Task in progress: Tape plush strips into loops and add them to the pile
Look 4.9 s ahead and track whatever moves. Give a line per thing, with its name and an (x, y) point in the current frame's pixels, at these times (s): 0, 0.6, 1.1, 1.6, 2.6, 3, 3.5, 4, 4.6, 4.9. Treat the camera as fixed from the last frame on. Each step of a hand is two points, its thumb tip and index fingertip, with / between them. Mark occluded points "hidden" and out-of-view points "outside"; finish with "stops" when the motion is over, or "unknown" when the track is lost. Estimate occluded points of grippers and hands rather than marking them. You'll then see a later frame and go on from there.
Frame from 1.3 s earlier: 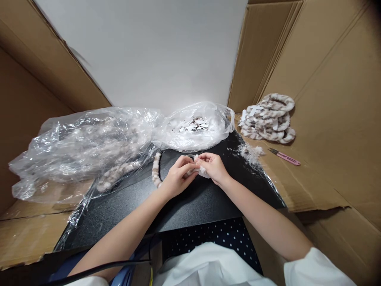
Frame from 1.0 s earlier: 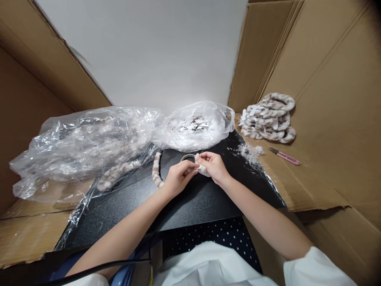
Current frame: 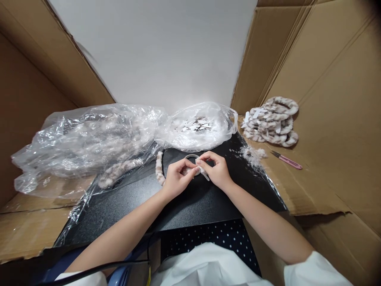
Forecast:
white and brown plush strip: (163, 182) (162, 184) (178, 191) (178, 193) (175, 193) (174, 198) (175, 199) (178, 200) (186, 192) (187, 192)
left hand: (199, 168)/(195, 171) (198, 165)/(194, 166) (195, 165)/(193, 164) (196, 166)/(195, 164) (198, 166)/(198, 165) (197, 172)/(197, 173) (200, 168)/(202, 177) (199, 166)/(195, 174) (192, 156)/(199, 158) (190, 157)/(198, 156)
right hand: (197, 161)/(198, 164) (196, 162)/(196, 166) (197, 166)/(196, 170) (199, 169)/(197, 172) (200, 162)/(199, 161) (196, 168)/(201, 164) (198, 164)/(200, 163) (202, 155)/(200, 159) (195, 162)/(195, 169) (190, 174)/(191, 174)

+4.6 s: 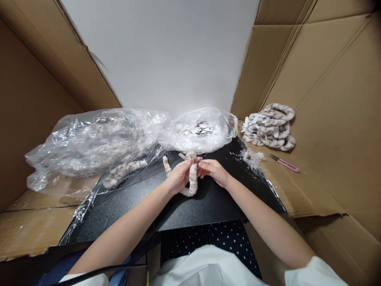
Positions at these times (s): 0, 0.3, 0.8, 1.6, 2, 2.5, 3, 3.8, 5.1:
left hand: (195, 157)/(201, 160) (193, 158)/(201, 158) (191, 156)/(203, 158) (194, 160)/(198, 166) (198, 164)/(204, 168) (200, 165)/(206, 168) (200, 166)/(203, 171) (198, 164)/(199, 166) (201, 167)/(198, 173)
right hand: (198, 164)/(198, 170) (193, 175)/(193, 176) (190, 175)/(194, 178) (198, 164)/(197, 164) (197, 164)/(197, 162) (198, 165)/(199, 166) (199, 163)/(200, 167) (201, 161)/(199, 158) (201, 162)/(202, 162)

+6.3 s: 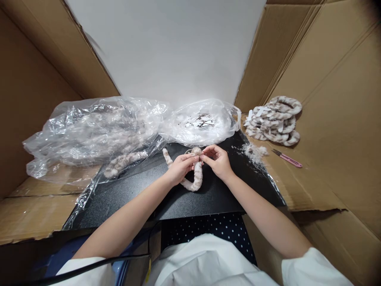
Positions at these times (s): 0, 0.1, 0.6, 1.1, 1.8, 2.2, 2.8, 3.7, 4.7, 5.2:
white and brown plush strip: (193, 187) (192, 186) (181, 164) (209, 147) (204, 157) (197, 169) (194, 170) (192, 168) (192, 175) (192, 169)
left hand: (200, 158)/(201, 160) (200, 157)/(200, 159) (166, 130)/(163, 141) (167, 135)/(163, 147) (174, 144)/(169, 138) (188, 160)/(183, 149) (188, 160)/(187, 151) (188, 159)/(191, 150) (189, 155)/(182, 147) (185, 153)/(184, 144)
right hand: (199, 156)/(203, 154) (200, 155)/(203, 153) (185, 176)/(186, 171) (238, 139)/(229, 146) (231, 127)/(226, 137) (202, 153)/(211, 162) (193, 158)/(202, 166) (191, 161)/(191, 160) (192, 158)/(190, 160) (194, 154)/(197, 154)

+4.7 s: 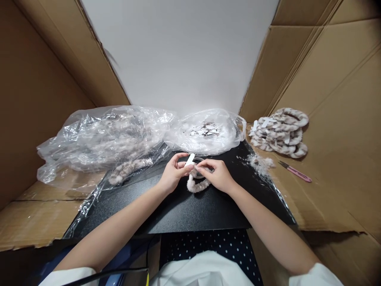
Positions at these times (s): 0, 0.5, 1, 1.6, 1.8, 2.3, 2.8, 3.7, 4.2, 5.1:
white and brown plush strip: (196, 185) (197, 180) (196, 182) (197, 185) (198, 181) (198, 181) (193, 179) stops
left hand: (194, 165)/(187, 156) (190, 163)/(190, 154) (197, 168)/(194, 167) (197, 170)/(195, 169) (196, 169)/(194, 168) (196, 171)/(196, 167) (191, 163)/(190, 163) (192, 172)/(195, 166) (193, 172)/(193, 169) (193, 170)/(194, 169)
right hand: (198, 168)/(196, 169) (200, 164)/(203, 164) (199, 168)/(198, 166) (200, 169)/(198, 164) (205, 159)/(205, 157) (201, 167)/(197, 164) (195, 179)/(197, 178) (198, 171)/(197, 172) (196, 176)/(200, 176) (197, 169)/(202, 168)

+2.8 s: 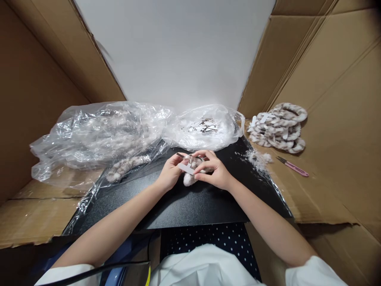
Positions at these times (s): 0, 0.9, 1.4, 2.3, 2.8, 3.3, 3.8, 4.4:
white and brown plush strip: (190, 176) (190, 178) (187, 176) (190, 175) (188, 184) (189, 180) (193, 179) (207, 169)
left hand: (189, 159)/(188, 159) (190, 168)/(193, 162) (190, 168)/(191, 165) (191, 166)/(192, 165) (193, 180)/(193, 188) (195, 172)/(199, 176) (198, 173)/(200, 177) (201, 172)/(199, 175)
right hand: (193, 176)/(195, 174) (196, 167)/(195, 168) (194, 172)/(198, 172) (194, 166)/(200, 164) (193, 170)/(195, 169) (197, 164)/(200, 167) (199, 160)/(207, 170) (284, 160)/(290, 159)

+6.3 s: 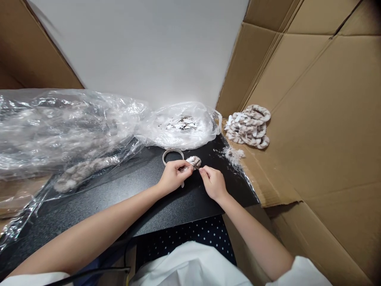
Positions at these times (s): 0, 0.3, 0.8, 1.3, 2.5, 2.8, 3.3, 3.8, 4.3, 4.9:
pink thread snips: (199, 169) (198, 169) (198, 169) (197, 170) (198, 169) (198, 169) (198, 169) (198, 169) (207, 163) (219, 152)
right hand: (200, 169)/(204, 180) (199, 169)/(206, 181) (198, 169)/(202, 180) (199, 169)/(205, 181) (199, 168)/(202, 179) (199, 168)/(204, 180) (199, 169)/(203, 180) (199, 168)/(204, 181) (205, 167)/(203, 173) (224, 152)/(223, 153)

